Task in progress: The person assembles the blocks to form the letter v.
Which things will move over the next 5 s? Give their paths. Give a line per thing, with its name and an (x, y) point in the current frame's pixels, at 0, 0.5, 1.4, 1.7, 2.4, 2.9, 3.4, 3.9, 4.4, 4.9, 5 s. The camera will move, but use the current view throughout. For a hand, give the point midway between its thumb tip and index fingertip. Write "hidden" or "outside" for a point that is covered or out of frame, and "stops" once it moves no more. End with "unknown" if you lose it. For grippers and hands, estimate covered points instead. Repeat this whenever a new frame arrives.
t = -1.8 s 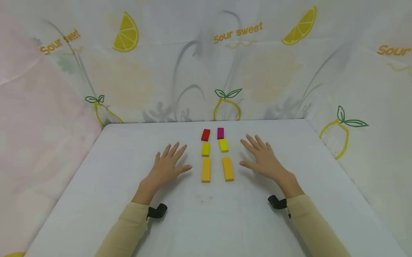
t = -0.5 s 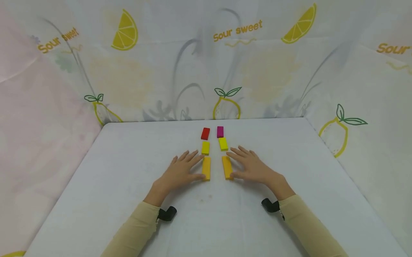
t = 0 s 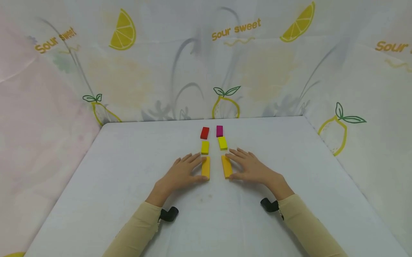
long orange block: (206, 168) (206, 168) (206, 167) (205, 168) (207, 168) (207, 169) (209, 170) (209, 170) (209, 171) (209, 175) (209, 177)
left hand: (203, 169) (204, 170) (205, 171) (204, 171) (205, 171) (206, 171) (207, 173) (206, 174) (207, 175) (208, 179) (208, 180)

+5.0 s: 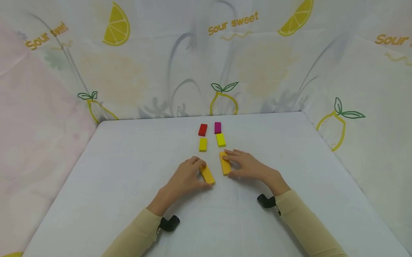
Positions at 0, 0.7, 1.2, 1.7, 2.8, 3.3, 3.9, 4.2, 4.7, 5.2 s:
long orange block: (225, 163) (226, 163) (225, 163) (225, 163) (227, 162) (227, 163) (226, 167) (224, 169) (224, 173) (222, 175)
left hand: (206, 178) (205, 186) stops
right hand: (222, 167) (222, 167) (222, 167) (221, 167) (223, 163) (224, 166) (222, 172) (220, 175) (220, 178) (218, 181)

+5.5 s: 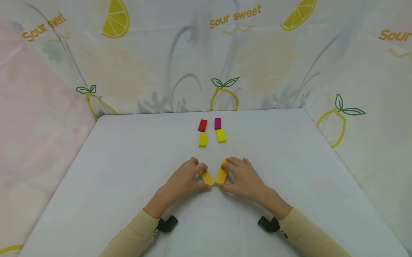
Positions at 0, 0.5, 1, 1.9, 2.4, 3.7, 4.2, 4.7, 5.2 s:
left hand: (206, 182) (206, 181) (205, 181) (205, 181) (205, 181) (208, 184) (214, 191) (215, 194) (216, 195)
right hand: (219, 177) (219, 178) (218, 180) (219, 181) (218, 181) (219, 174) (223, 166) (226, 160) (228, 156)

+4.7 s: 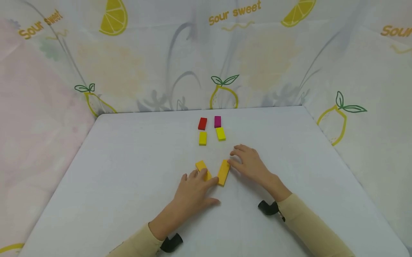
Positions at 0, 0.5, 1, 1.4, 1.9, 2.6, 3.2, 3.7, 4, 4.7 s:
right hand: (226, 159) (228, 154) (229, 145) (226, 138) (219, 134) stops

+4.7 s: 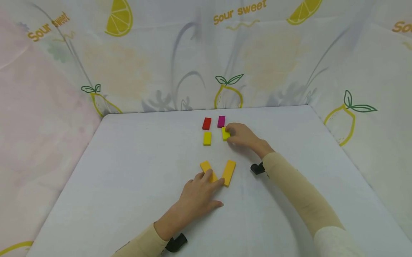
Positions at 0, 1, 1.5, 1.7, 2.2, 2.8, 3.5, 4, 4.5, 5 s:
short yellow block: (225, 133) (225, 133) (230, 136) (231, 136) (233, 139) (233, 146) (233, 148) stops
right hand: (224, 135) (223, 136) (228, 139) (230, 140) (231, 142) (230, 149) (230, 151) (230, 154) stops

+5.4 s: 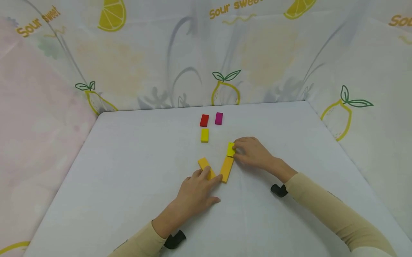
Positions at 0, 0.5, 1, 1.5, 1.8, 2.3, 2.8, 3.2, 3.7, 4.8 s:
right hand: (230, 153) (231, 154) (231, 155) (231, 155) (231, 155) (230, 155) (230, 155) (229, 154) (229, 154) (230, 136)

